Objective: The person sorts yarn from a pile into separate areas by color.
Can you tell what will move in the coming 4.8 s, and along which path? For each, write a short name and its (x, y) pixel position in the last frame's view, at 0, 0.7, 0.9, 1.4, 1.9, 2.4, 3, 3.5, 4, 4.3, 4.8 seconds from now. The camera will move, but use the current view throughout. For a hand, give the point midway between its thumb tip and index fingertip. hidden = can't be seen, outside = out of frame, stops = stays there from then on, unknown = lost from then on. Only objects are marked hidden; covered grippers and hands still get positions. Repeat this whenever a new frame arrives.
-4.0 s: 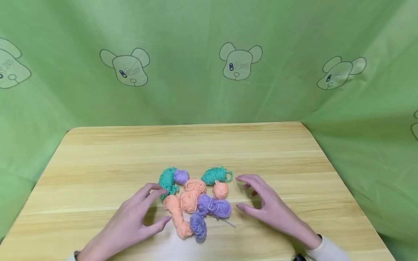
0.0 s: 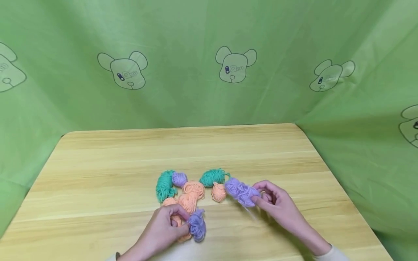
long purple yarn skein: (242, 193) (268, 177) (275, 175) (288, 171) (297, 169) (300, 172) stops
loose purple yarn bundle: (197, 225) (197, 224) (197, 224) (197, 224) (197, 222) (197, 221) (203, 213) (216, 205) (230, 196) (248, 191) (272, 185)
left hand: (201, 223) (201, 221) (201, 221) (200, 221) (200, 220) (200, 218) (206, 212) (218, 204) (232, 195) (250, 191) (274, 186)
right hand: (261, 195) (285, 182) (292, 180) (305, 177) (313, 175) (317, 179) (315, 180) (316, 180) (315, 180) (314, 179) (316, 176)

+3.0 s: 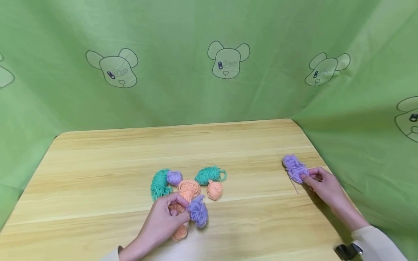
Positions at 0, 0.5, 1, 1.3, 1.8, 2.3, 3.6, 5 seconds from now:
loose purple yarn bundle: (198, 212) (210, 203) (225, 194) (242, 189) (267, 182) (280, 177) (284, 169) (277, 173)
left hand: (201, 211) (213, 202) (227, 193) (245, 188) (270, 183) (282, 178) (287, 172) (275, 169)
right hand: (312, 176) (312, 176) (311, 175) (311, 175) (312, 172) (312, 173) (306, 170) (301, 168)

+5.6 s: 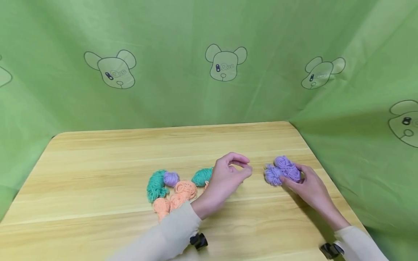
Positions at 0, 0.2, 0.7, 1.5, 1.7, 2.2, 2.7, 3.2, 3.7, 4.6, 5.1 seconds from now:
small purple yarn ball: (171, 179) (171, 179) (171, 179) (171, 179) (171, 179) (171, 179) (171, 178) (172, 177) (175, 172) (189, 158) (207, 157)
left hand: (260, 165) (249, 164) (221, 158) (183, 166) (181, 169) (179, 174) (179, 177) (180, 179) (182, 173) (194, 160) (211, 158)

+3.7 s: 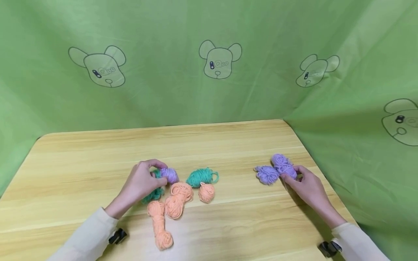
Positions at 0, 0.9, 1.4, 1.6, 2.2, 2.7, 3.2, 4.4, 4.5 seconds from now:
small purple yarn ball: (169, 175) (183, 160) (202, 159) (216, 164) (251, 174) (271, 185) (276, 183) (283, 185) (282, 185)
left hand: (177, 174) (188, 161) (207, 159) (220, 162) (255, 173) (276, 183) (283, 183) (290, 185) (290, 186)

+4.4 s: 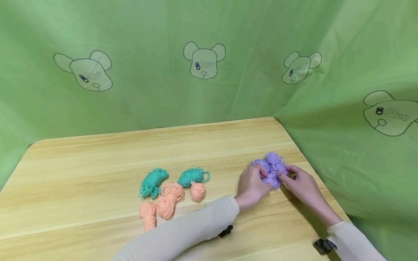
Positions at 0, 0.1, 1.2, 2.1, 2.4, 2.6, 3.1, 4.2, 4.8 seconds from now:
long peach yarn skein: (149, 219) (149, 219) (149, 219) (149, 219) (149, 219) (149, 219) (149, 219) (149, 219) (133, 208)
left hand: (279, 181) (279, 181) (266, 170) (221, 162) (204, 163) (188, 166) (168, 176) (152, 202) (157, 211)
right hand: (289, 170) (290, 170) (289, 166) (277, 163) (271, 162) (264, 164) (250, 170) (223, 185) (212, 185)

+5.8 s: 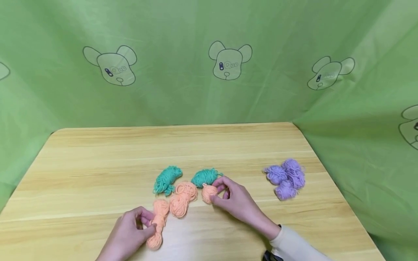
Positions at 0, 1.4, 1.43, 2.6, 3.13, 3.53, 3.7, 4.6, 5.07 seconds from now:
long peach yarn skein: (158, 224) (137, 217) (136, 217) (99, 207) (82, 210) (70, 211) (66, 212) (55, 209) (53, 209)
small peach yarn ball: (210, 194) (210, 193) (210, 193) (197, 190) (171, 195) (145, 204) (134, 206) (84, 216) (85, 210)
left hand: (166, 223) (146, 218) (145, 218) (111, 209) (94, 211) (82, 211) (79, 212) (71, 209) (70, 201)
right hand: (221, 192) (226, 195) (226, 195) (214, 191) (190, 196) (164, 204) (154, 207) (107, 214) (108, 208)

